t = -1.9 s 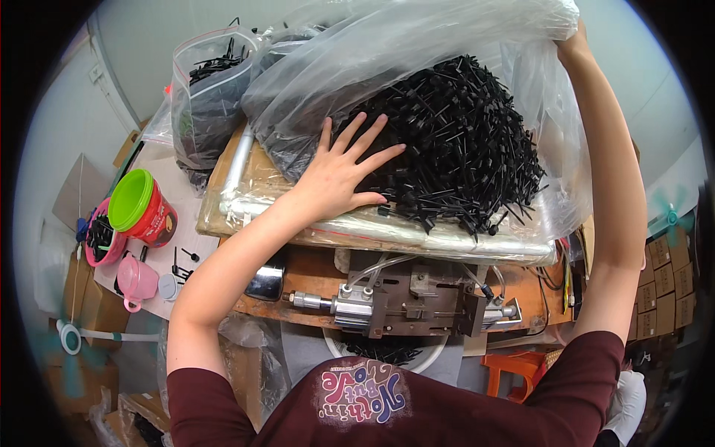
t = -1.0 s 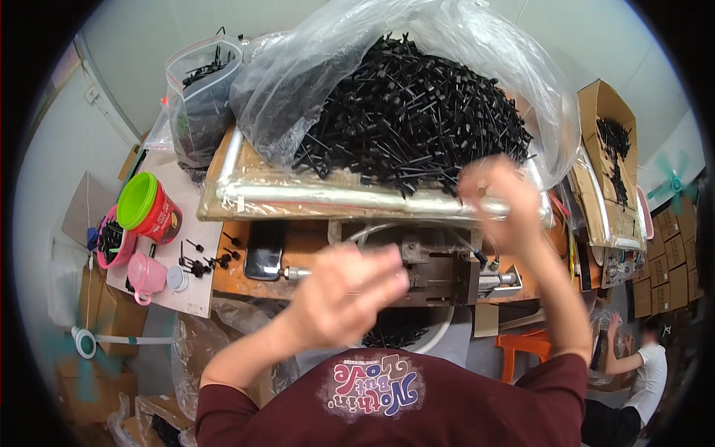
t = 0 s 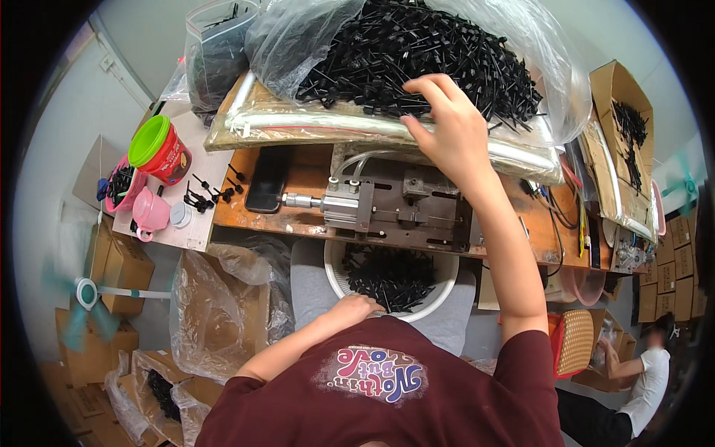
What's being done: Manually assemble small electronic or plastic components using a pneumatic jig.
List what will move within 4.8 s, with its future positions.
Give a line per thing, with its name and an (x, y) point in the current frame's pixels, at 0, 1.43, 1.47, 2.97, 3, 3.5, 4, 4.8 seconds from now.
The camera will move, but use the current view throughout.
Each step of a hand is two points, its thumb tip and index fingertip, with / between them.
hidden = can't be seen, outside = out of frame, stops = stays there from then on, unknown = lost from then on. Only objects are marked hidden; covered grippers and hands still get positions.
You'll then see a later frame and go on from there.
black plastic applicator stem: hidden (437, 115) (433, 126) (398, 260) (396, 260) (412, 220) (412, 239) hidden
black plastic applicator stem: hidden hidden hidden (400, 243) (399, 241) (386, 218) (372, 215) (390, 238)
black plastic applicator stem: hidden hidden hidden hidden hidden (377, 206) (367, 207) (381, 230)
left hand: (376, 318)/(380, 310) (392, 152)/(405, 134) (386, 147)/(407, 134) (375, 232)/(393, 236) (370, 227)/(391, 231) (366, 224)/(380, 206) (364, 221)/(379, 206) (390, 237)/(405, 236)
right hand: (406, 115)/(408, 91) (470, 137)/(470, 128) (460, 158)/(461, 150) (417, 267)/(420, 253) (416, 266)/(418, 252) (412, 256)/(411, 244) (411, 275)/(415, 257) (406, 292)/(414, 261)

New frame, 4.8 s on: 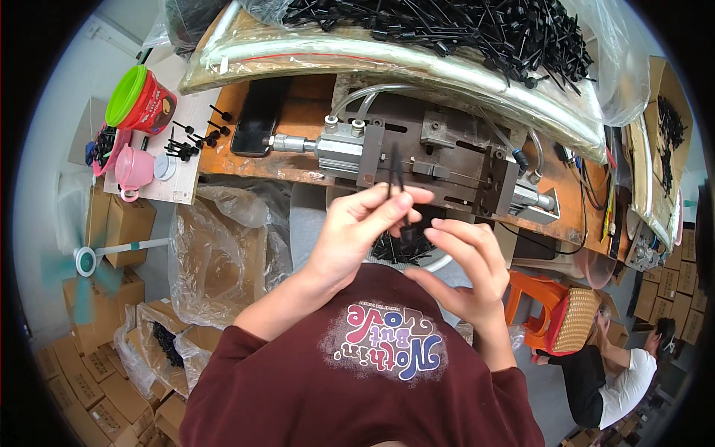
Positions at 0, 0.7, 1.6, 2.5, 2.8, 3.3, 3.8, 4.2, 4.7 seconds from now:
black plastic applicator stem: (402, 199) (431, 173) hidden hidden hidden hidden hidden hidden hidden
black plastic applicator stem: (391, 188) (399, 188) (429, 165) hidden hidden hidden hidden hidden hidden
black plastic applicator stem: hidden hidden hidden (525, 118) (439, 178) (399, 180) (382, 166) (372, 157) (413, 192)
left hand: (402, 199)/(421, 197) (398, 221)/(407, 165) (414, 215)/(421, 202) (479, 193)/(478, 126) (446, 189)/(451, 201) (402, 199)/(419, 188) (373, 188)/(378, 141) (371, 204)/(387, 156) (407, 239)/(406, 218)
right hand: (415, 267)/(429, 235) (427, 217)/(428, 205) (498, 41)/(503, 30) (551, 108)/(544, 99) (461, 210)/(482, 171) (427, 226)/(437, 217) (426, 234)/(430, 231) (398, 179)/(404, 171) (391, 179)/(393, 167)

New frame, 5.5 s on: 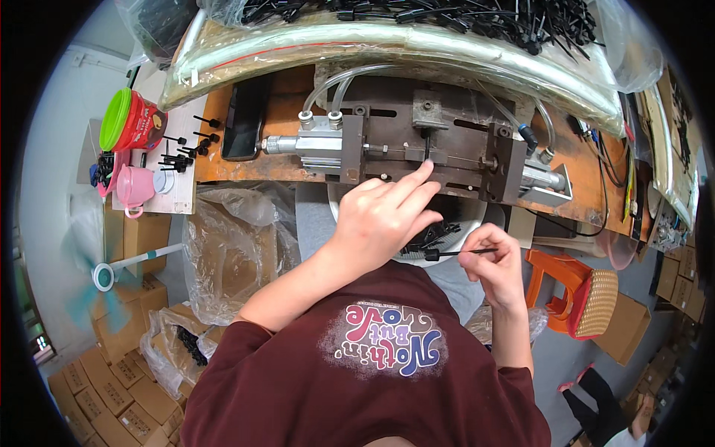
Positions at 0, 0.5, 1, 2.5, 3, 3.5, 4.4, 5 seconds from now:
black plastic applicator stem: (458, 253) (452, 256) (458, 242) (431, 153) (429, 155) hidden hidden hidden
black plastic applicator stem: hidden hidden hidden hidden outside (477, 114) (429, 158) hidden
black plastic applicator stem: hidden hidden hidden hidden hidden (513, 71) (506, 176) (431, 170)
left hand: (429, 223)/(430, 196) (421, 295)/(438, 275) (411, 289)/(427, 274) (421, 207)/(424, 191) (420, 206)/(423, 191) (434, 237)/(432, 163) (420, 208)/(424, 191) (423, 224)/(424, 200)
right hand: (459, 259)/(466, 248) (477, 217)/(463, 218) (492, 199)/(464, 213) (508, 29)/outside (496, 3)/outside (511, 100)/(500, 61) (509, 181)/(533, 132) (459, 74)/(477, 30)

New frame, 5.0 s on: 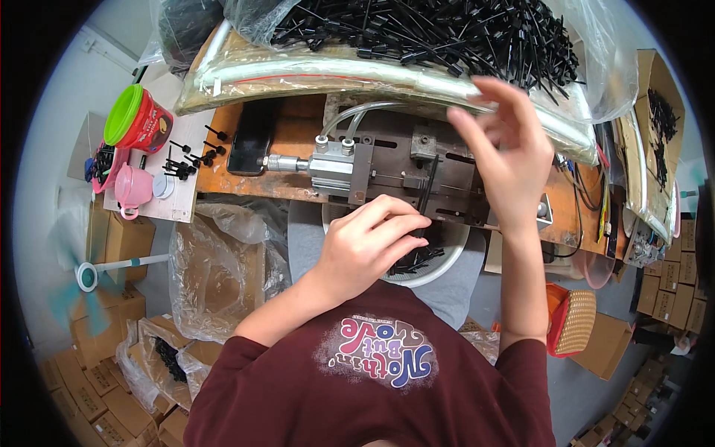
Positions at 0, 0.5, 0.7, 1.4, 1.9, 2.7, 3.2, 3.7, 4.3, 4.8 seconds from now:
black plastic applicator stem: (427, 196) (423, 181) (424, 181) (419, 205) hidden hidden hidden hidden hidden hidden
black plastic applicator stem: hidden hidden hidden hidden (499, 68) (422, 186) (421, 189) hidden hidden hidden
black plastic applicator stem: hidden hidden hidden hidden hidden (483, 225) (453, 226) (418, 188) (424, 181) hidden
black plastic applicator stem: hidden hidden hidden hidden hidden hidden hidden hidden (545, 24) (484, 179)
black plastic applicator stem: hidden hidden hidden hidden hidden hidden hidden hidden (550, 27) (491, 184)
black plastic applicator stem: hidden hidden hidden hidden hidden hidden hidden hidden (557, 26) (508, 197)
left hand: (417, 242)/(420, 221) (416, 229)/(418, 216) (415, 230)/(416, 216) (417, 263)/(419, 239) (414, 185)/(382, 106) (412, 234)/(415, 220) (436, 250)/(443, 212) (413, 236)/(417, 218) (414, 228)/(418, 215) (445, 230)/(447, 180)
right hand: (457, 115)/(476, 78) (439, 51)/(437, 28) (459, 51)/(461, 34) (470, 40)/(471, 28) (508, 67)/(522, 64) (483, 197)/(496, 183) (469, 193)/(483, 183) (476, 57)/(460, 37) (519, 17)/(511, 18) (469, 178)/(460, 162)

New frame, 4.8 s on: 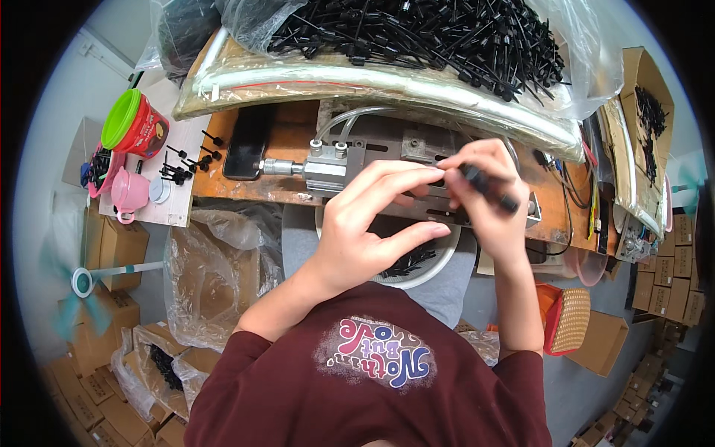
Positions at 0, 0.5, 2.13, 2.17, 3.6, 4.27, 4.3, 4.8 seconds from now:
black plastic applicator stem: (471, 177) (416, 202) (413, 185) (413, 186) hidden hidden hidden hidden
black plastic applicator stem: (478, 181) (458, 212) (474, 205) (473, 206) hidden hidden hidden hidden
black plastic applicator stem: (495, 193) (471, 227) (496, 205) (494, 206) (413, 186) (408, 203) (408, 203) hidden
left hand: (436, 226)/(436, 177) (419, 243)/(421, 219) (401, 231)/(409, 213) (402, 231)/(410, 212) (383, 286)/(390, 274) (377, 286)/(385, 276) (377, 285)/(385, 276) (368, 283)/(377, 274)
right hand: (457, 176)/(448, 161) (462, 214)/(446, 188) (469, 203)/(479, 181) (466, 204)/(476, 183) (407, 231)/(412, 220) (483, 83)/(502, 67) (484, 79)/(502, 62) (481, 83)/(484, 60)

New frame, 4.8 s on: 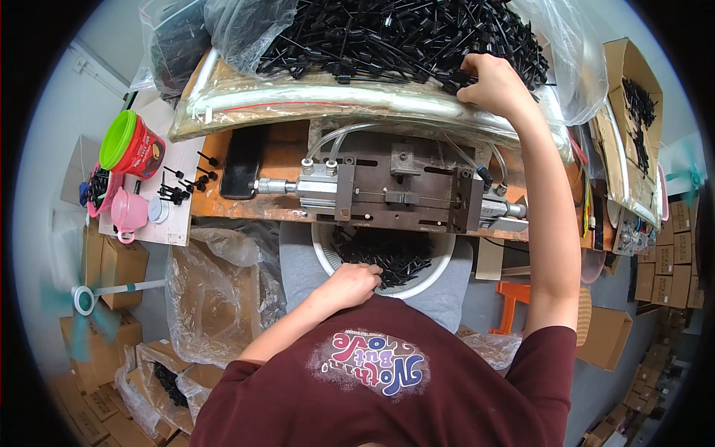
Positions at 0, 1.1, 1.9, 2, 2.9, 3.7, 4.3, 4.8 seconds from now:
black plastic applicator stem: hidden (517, 79) (399, 210) (402, 205) hidden hidden hidden hidden
black plastic applicator stem: hidden (524, 74) (458, 228) (458, 233) (402, 211) (403, 208) hidden hidden
black plastic applicator stem: hidden (529, 76) (466, 234) (465, 238) (449, 231) (422, 254) (404, 199) hidden
black plastic applicator stem: hidden (533, 80) (467, 251) (467, 256) (440, 260) (447, 237) (421, 216) (403, 201)
left hand: (366, 294)/(374, 285) (421, 240)/(431, 219) (396, 249)/(405, 229) (395, 249)/(400, 233) (400, 254)/(401, 236) (415, 278)/(422, 254) (395, 241)/(400, 225) (396, 286)/(396, 262)
right hand: (465, 92)/(468, 69) (510, 75)/(500, 63) (443, 231)/(445, 218) (444, 234)/(445, 220) (436, 243)/(431, 221) (443, 239)/(437, 225) (430, 249)/(444, 233) (406, 246)/(407, 234)

